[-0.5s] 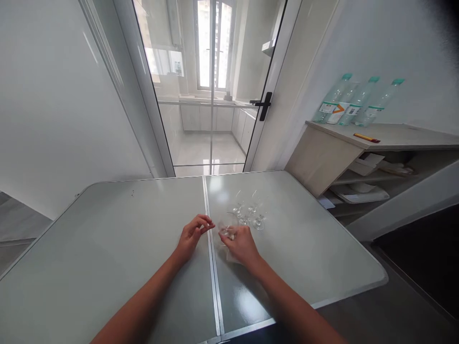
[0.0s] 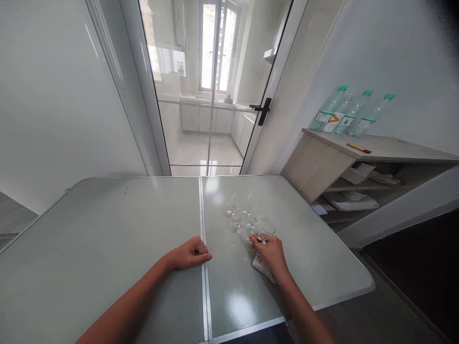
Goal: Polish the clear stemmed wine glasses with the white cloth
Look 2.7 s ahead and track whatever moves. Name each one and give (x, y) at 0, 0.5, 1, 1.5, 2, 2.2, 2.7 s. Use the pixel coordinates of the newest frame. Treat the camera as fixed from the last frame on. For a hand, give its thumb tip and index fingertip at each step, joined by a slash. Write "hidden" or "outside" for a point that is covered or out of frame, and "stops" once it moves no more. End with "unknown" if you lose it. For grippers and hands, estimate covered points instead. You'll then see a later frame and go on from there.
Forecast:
white cloth: (262, 267) (272, 285) (217, 270) (224, 261) stops
left hand: (211, 258)/(193, 252) (212, 259)/(194, 253) (198, 233)/(183, 243) (205, 233)/(189, 244) (205, 238)/(187, 246) (202, 242)/(186, 249) (198, 240)/(183, 246)
right hand: (251, 236)/(250, 240) (256, 248)/(262, 248) (193, 247)/(203, 254) (204, 237)/(215, 243) (205, 238)/(218, 241) (206, 238)/(219, 241) (205, 242)/(218, 244)

